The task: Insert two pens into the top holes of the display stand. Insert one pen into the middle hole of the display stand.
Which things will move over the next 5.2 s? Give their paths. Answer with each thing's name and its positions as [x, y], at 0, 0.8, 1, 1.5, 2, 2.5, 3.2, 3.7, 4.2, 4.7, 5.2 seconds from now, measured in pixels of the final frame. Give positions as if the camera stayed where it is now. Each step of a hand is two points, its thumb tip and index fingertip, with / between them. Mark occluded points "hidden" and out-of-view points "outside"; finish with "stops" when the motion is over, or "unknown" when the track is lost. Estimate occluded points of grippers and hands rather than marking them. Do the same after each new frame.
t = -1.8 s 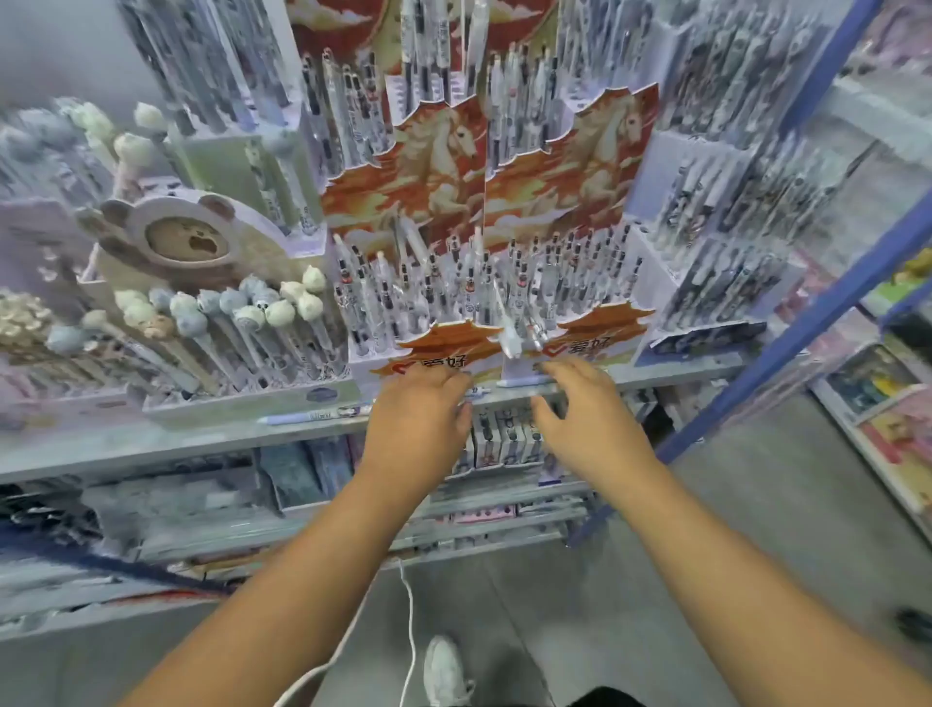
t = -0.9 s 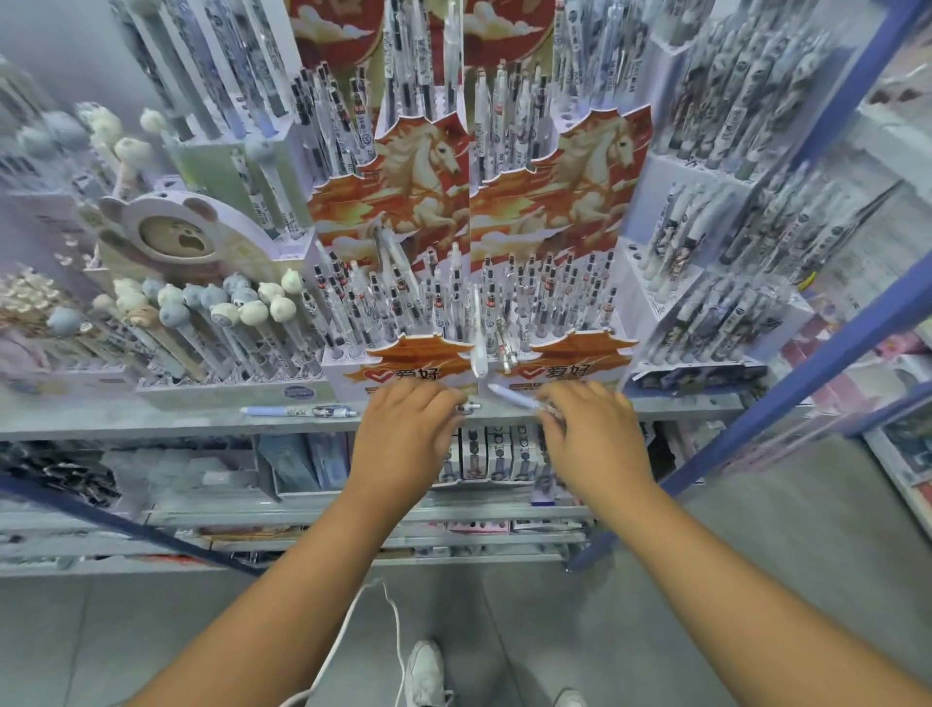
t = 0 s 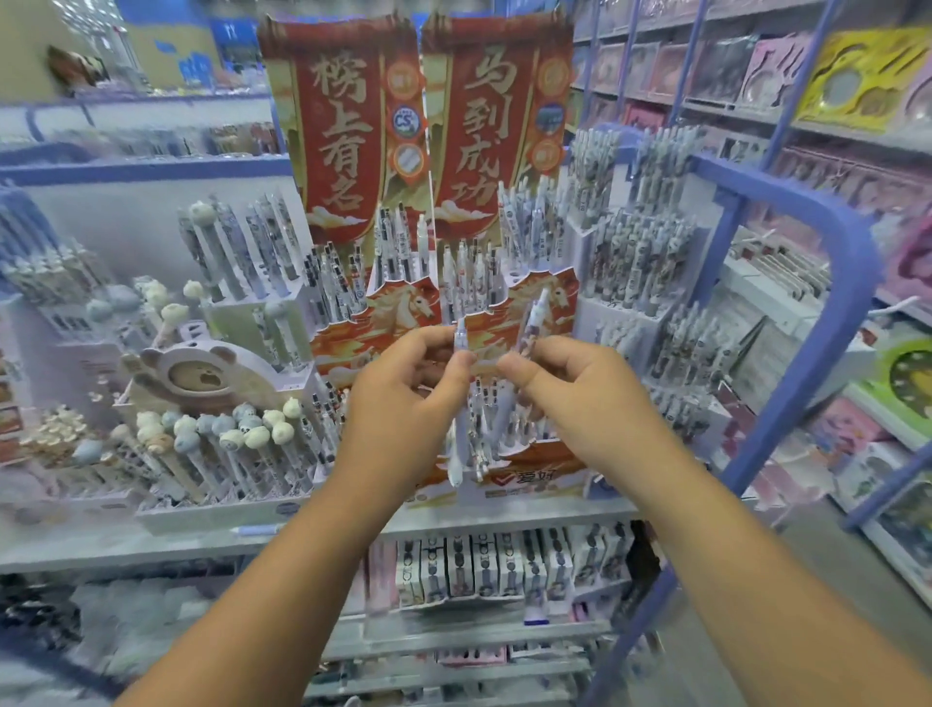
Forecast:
light blue pen: [462, 391] [523, 288] [510, 250] [511, 203] [518, 218] [516, 226] hidden hidden hidden hidden hidden
light blue pen: [521, 354] [584, 300] [572, 242] [557, 204] [554, 219] [550, 229] hidden hidden hidden hidden hidden
light blue pen: [266, 529] [266, 529] [266, 529] [266, 529] [266, 529] [266, 529] [266, 529] [266, 529] [266, 529] [280, 536] [359, 439]
left hand: [463, 354]/[463, 335] [524, 232]/[519, 215] [509, 201]/[506, 184] [510, 173]/[508, 158] [513, 199]/[510, 191] [511, 213]/[507, 218] [510, 274]/[496, 220] [397, 442]/[385, 393] [273, 544]/[266, 501] [260, 557]/[261, 536] [355, 474]/[356, 464]
right hand: [499, 353]/[504, 387] [585, 263]/[581, 257] [572, 226]/[578, 213] [560, 190]/[565, 169] [555, 214]/[556, 204] [542, 238]/[547, 237] [535, 270]/[549, 243] [464, 441]/[477, 374] [330, 553]/[344, 488] [331, 562]/[325, 539] [381, 466]/[391, 442]

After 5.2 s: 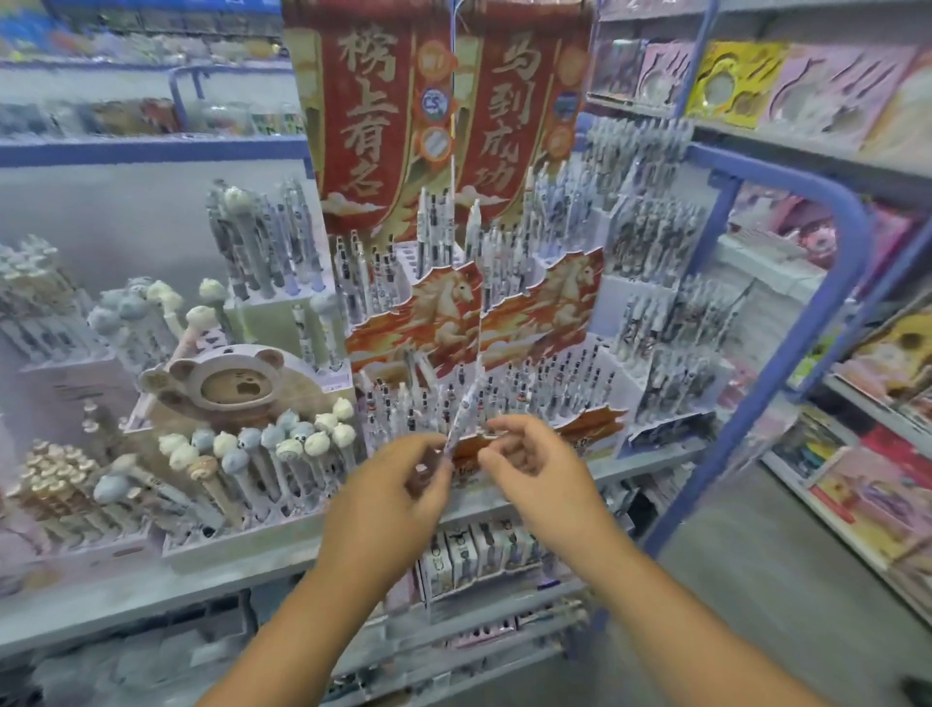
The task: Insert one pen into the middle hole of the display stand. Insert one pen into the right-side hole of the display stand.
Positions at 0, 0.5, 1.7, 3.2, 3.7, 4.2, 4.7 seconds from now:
light blue pen: [457, 426] [563, 254] [549, 210] hidden hidden hidden hidden
white patterned pen: hidden [539, 436] [542, 429] [687, 325] [718, 289] [625, 277] [616, 299]
left hand: [454, 462]/[459, 451] [569, 273]/[564, 288] [560, 224]/[548, 239] [633, 371]/[632, 376] [565, 410]/[571, 417] [555, 425]/[542, 433] [548, 442]/[528, 427]
right hand: [479, 449]/[482, 425] [555, 447]/[526, 415] [555, 440]/[534, 435] [684, 293]/[699, 292] [712, 246]/[731, 247] [608, 254]/[629, 250] [603, 270]/[623, 265]

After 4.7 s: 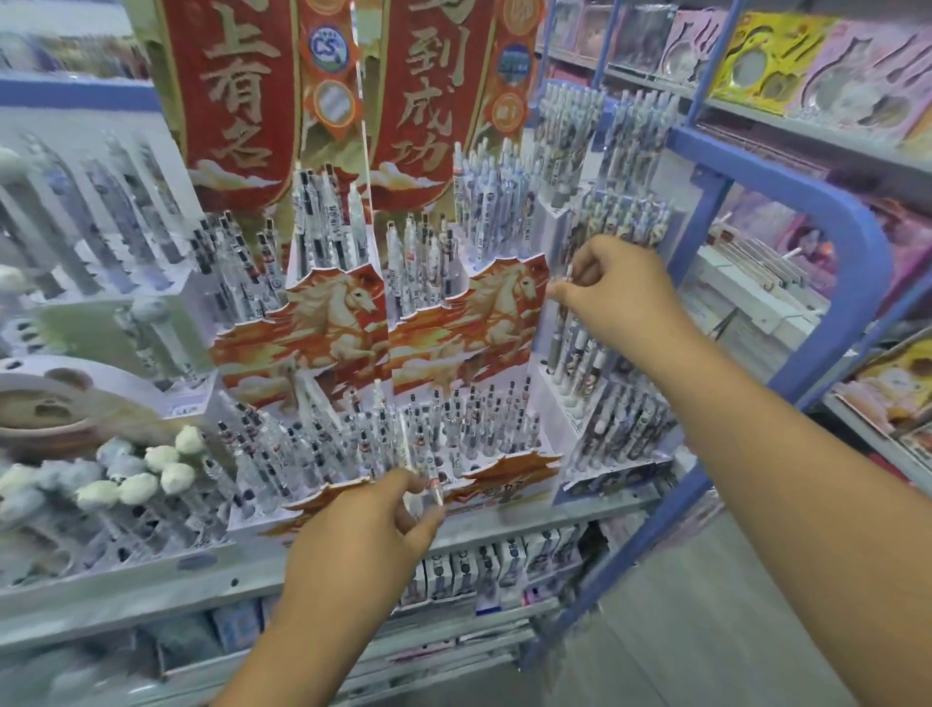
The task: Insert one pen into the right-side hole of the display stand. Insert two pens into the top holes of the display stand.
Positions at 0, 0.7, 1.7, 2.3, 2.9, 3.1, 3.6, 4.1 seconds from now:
white translucent pen: [434, 474] [434, 474] [452, 475] [487, 455] [577, 395] [625, 268] [559, 296] [555, 313]
left hand: [445, 501]/[428, 475] [444, 508]/[408, 502] [447, 470]/[445, 520] [490, 448]/[513, 477] [571, 405]/[581, 420] [523, 421]/[524, 420] [424, 487]/[397, 524] [421, 488]/[404, 522]
right hand: [546, 283]/[572, 279] [552, 318]/[572, 314] [461, 510]/[458, 550] [529, 438]/[520, 453] [614, 407]/[616, 388] [662, 233]/[657, 242] [550, 262]/[576, 291] [550, 283]/[576, 307]

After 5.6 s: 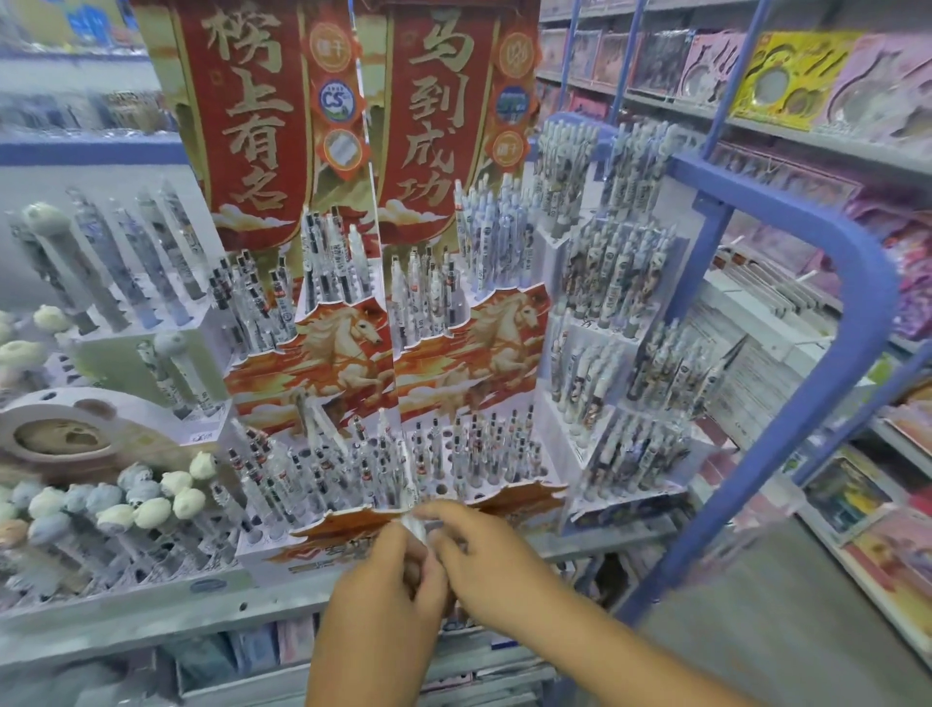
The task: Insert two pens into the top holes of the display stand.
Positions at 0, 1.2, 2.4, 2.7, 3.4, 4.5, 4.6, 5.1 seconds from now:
white pen with grey print: [405, 503] [412, 541] [325, 524] [171, 600] [193, 409] [260, 159] [268, 166] [291, 193]
white pen with red mark: [418, 528] [448, 547] [360, 478] [275, 457] [386, 381] [382, 199] [378, 207] [369, 239]
left hand: [439, 556]/[420, 576] [418, 574]/[429, 616] [335, 600]/[338, 574] [169, 547]/[181, 550] [202, 378]/[189, 353] [255, 145]/[257, 131] [265, 158]/[269, 149] [294, 203]/[295, 199]
right hand: [432, 528]/[406, 513] [439, 604]/[422, 591] [299, 558]/[299, 571] [248, 455]/[234, 481] [374, 362]/[367, 349] [383, 167]/[383, 165] [377, 177]/[382, 174] [362, 228]/[369, 220]

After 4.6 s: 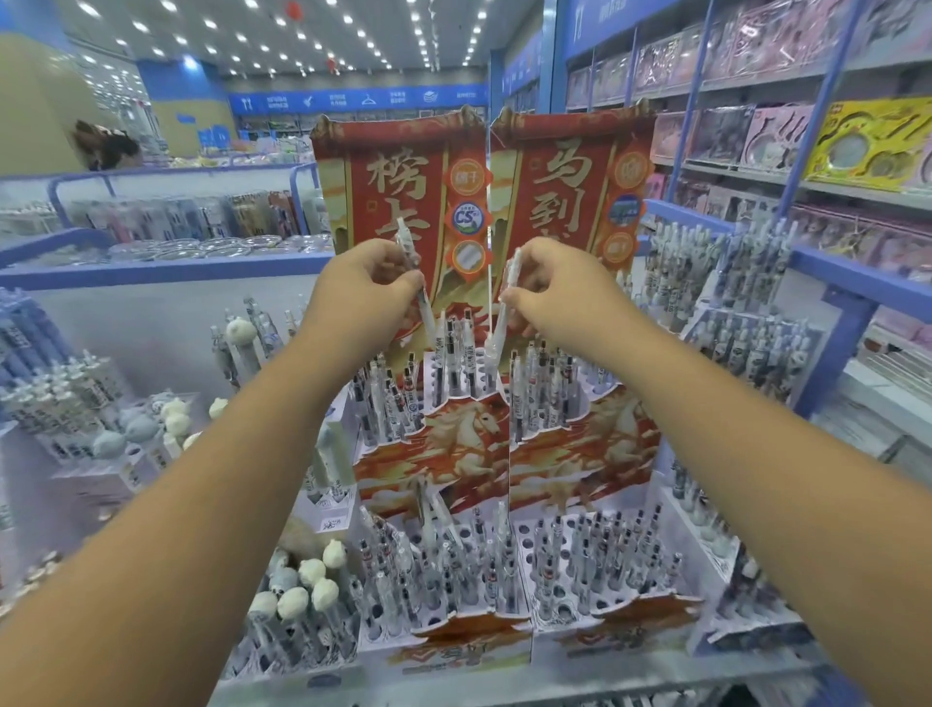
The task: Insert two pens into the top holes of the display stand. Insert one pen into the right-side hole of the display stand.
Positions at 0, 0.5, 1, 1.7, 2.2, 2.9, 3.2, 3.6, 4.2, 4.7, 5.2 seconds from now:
white pen with grey print: [417, 281] [426, 299] [436, 345] hidden hidden hidden hidden hidden hidden hidden hidden
white pen with red mark: [504, 309] [488, 334] [484, 339] hidden hidden hidden hidden hidden hidden hidden hidden
white pen with blue tip: hidden hidden [441, 513] [425, 505] [459, 461] [542, 448] [513, 448] [501, 451] [508, 452] [508, 447] [563, 445]
frosted white pen: hidden hidden hidden hidden hidden hidden hidden hidden [393, 482] [440, 485] [461, 448]
left hand: [414, 274]/[420, 268] [429, 307]/[429, 304] [434, 341]/[438, 340] [383, 481]/[391, 482] [452, 485]/[454, 473] [462, 444]/[481, 449] [404, 470]/[408, 476] [395, 509]/[400, 509] [380, 478]/[372, 492] [435, 458]/[433, 458] [448, 408]/[468, 390]
right hand: [509, 286]/[513, 283] [487, 328]/[490, 319] [503, 320]/[500, 319] [428, 503]/[440, 510] [463, 429]/[459, 429] [542, 419]/[542, 415] [523, 416]/[524, 410] [511, 418]/[511, 416] [521, 414]/[521, 414] [524, 410]/[521, 410] [571, 411]/[568, 390]

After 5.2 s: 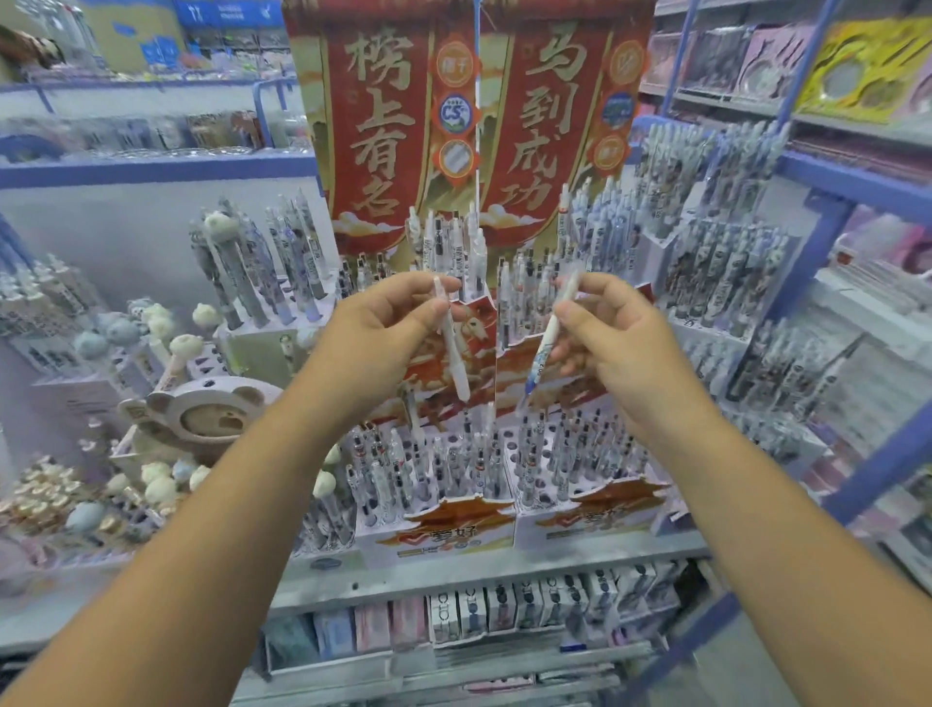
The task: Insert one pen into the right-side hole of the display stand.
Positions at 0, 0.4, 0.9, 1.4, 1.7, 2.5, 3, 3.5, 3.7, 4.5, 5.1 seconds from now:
white pen with blue tip: [549, 340] [627, 330] [605, 327] [575, 333] [577, 344] [590, 322] [661, 270] [721, 245] [725, 277] [796, 340] [835, 253]
frosted white pen: [451, 340] [505, 327] [451, 254] [467, 137] [513, 197] [495, 253] [479, 249] [478, 240] stops
left hand: [438, 301]/[458, 284] [494, 293]/[506, 273] [434, 214]/[430, 197] [444, 68]/[441, 56] [523, 136]/[515, 129] [507, 218]/[502, 227] [475, 215]/[462, 232] [586, 261]/[596, 259] [617, 326]/[627, 328] [675, 362]/[685, 346] [678, 339]/[713, 324]
right hand: [557, 307]/[555, 287] [639, 302]/[641, 285] [622, 304]/[616, 297] [593, 304]/[589, 299] [592, 317]/[588, 313] [608, 293]/[605, 284] [687, 231]/[693, 205] [738, 218]/[746, 203] [737, 257]/[738, 241] [814, 314]/[815, 295] [869, 232]/[857, 217]

